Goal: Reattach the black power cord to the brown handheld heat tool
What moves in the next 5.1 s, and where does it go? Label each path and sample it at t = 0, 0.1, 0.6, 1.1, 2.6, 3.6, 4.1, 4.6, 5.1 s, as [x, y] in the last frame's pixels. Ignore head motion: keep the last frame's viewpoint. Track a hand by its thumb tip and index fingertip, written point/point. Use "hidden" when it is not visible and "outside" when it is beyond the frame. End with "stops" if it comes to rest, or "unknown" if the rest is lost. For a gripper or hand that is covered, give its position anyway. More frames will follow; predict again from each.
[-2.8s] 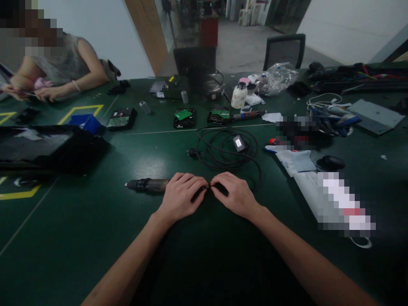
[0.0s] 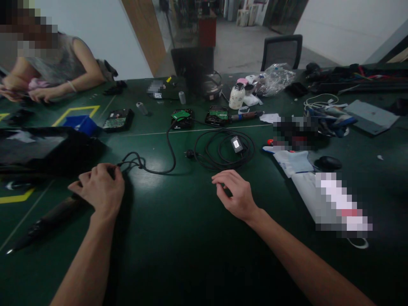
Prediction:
brown handheld heat tool: [68, 208] [76, 202] [166, 182] [158, 178] [162, 185] stops
black power cord: [159, 173] [167, 174] [251, 157] [251, 154] [250, 155] stops
left hand: [118, 168]/[113, 169] [128, 167]/[124, 168] [204, 190]/[206, 189] [193, 188]/[196, 178] [202, 189]/[206, 182] [204, 191]/[206, 184] stops

